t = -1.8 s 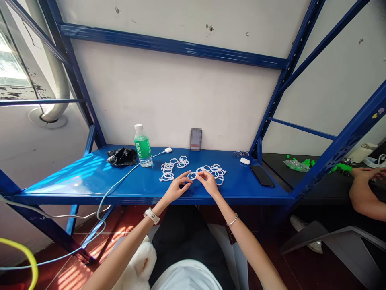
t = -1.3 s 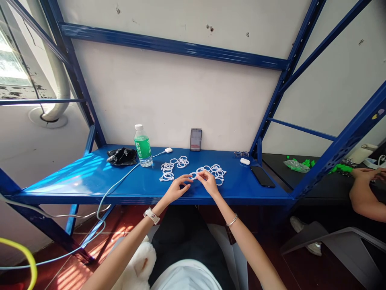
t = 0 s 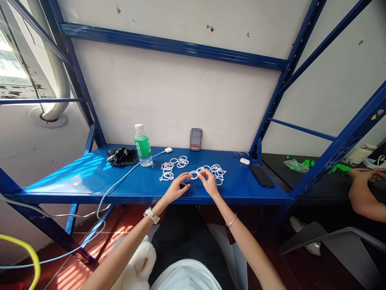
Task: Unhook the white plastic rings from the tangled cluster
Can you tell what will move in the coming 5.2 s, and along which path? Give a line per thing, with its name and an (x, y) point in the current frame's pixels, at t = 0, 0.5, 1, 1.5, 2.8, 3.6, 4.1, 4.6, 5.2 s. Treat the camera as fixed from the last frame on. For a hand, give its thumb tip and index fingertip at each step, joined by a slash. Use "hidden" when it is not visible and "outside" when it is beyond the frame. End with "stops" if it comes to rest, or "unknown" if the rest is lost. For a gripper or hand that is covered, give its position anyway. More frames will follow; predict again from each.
white plastic ring: hidden hidden hidden hidden hidden (169, 173) (185, 176) (189, 178) (195, 184)
white plastic ring: hidden hidden hidden hidden hidden (168, 172) (184, 175) (188, 178) (189, 179)
left hand: (191, 183)/(194, 177) (191, 181)/(191, 182) (191, 182)/(190, 183) (191, 183)/(191, 184) (186, 180)/(189, 174) (172, 173)/(173, 174) (188, 177)/(189, 177) (190, 181)/(192, 175) (190, 183)/(192, 183)
right hand: (199, 173)/(198, 174) (196, 176)/(195, 176) (195, 177)/(194, 177) (196, 177)/(194, 178) (201, 172)/(202, 173) (203, 172)/(204, 172) (197, 178)/(194, 174) (193, 178)/(190, 178) (193, 178)/(190, 180)

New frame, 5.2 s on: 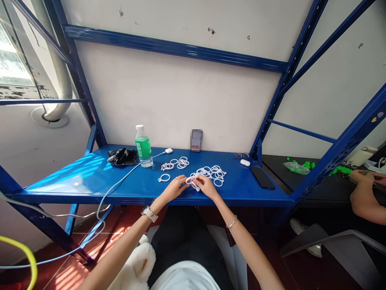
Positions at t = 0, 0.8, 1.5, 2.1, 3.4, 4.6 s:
white plastic ring: (195, 185) (197, 180) (195, 182) (189, 182) stops
white plastic ring: (189, 180) (164, 169) stops
left hand: (190, 184)/(192, 184) (170, 168)/(168, 166) (195, 182)/(194, 186) (188, 177)/(187, 184) (193, 184)/(191, 175) (193, 186)/(190, 178)

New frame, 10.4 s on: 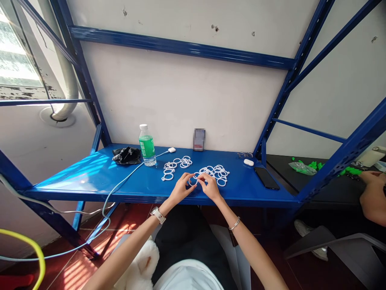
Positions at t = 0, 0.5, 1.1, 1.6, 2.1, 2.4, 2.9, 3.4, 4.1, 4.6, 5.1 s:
white plastic ring: (193, 181) (202, 176) hidden hidden hidden hidden hidden hidden hidden hidden hidden
white plastic ring: (168, 171) (167, 171) (166, 170) (188, 173) (193, 180) stops
left hand: (197, 184)/(197, 175) (178, 174)/(180, 169) (169, 171)/(169, 172) (188, 178)/(190, 180) (195, 183)/(194, 186) (191, 177)/(193, 185) (194, 183)/(193, 174) stops
right hand: (199, 179)/(197, 181) (208, 172)/(207, 173) (212, 171)/(215, 169) (203, 175)/(201, 170) (198, 177)/(196, 175) (197, 179)/(194, 175) (199, 176)/(197, 177) stops

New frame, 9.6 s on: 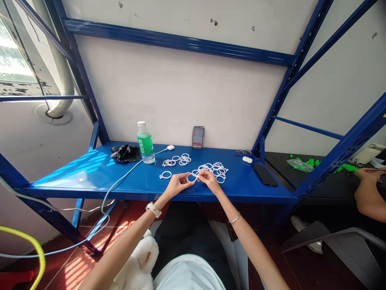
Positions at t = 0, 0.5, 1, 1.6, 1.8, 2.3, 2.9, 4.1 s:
white plastic ring: (192, 178) (192, 178) (197, 172) (192, 168) stops
white plastic ring: (166, 175) (166, 175) (168, 174) (177, 172) (183, 171) (192, 176) stops
left hand: (195, 182)/(193, 174) (195, 181)/(194, 173) (178, 174)/(178, 171) (179, 174)/(178, 176) (186, 174)/(182, 176) (188, 171)/(186, 179) (189, 172)/(192, 173) (195, 182)/(194, 172)
right hand: (198, 176)/(198, 177) (197, 176)/(194, 176) (206, 168)/(205, 166) (207, 168)/(206, 167) (206, 169)/(204, 168) (197, 178)/(194, 172) (196, 176)/(194, 175) (197, 176)/(194, 176)

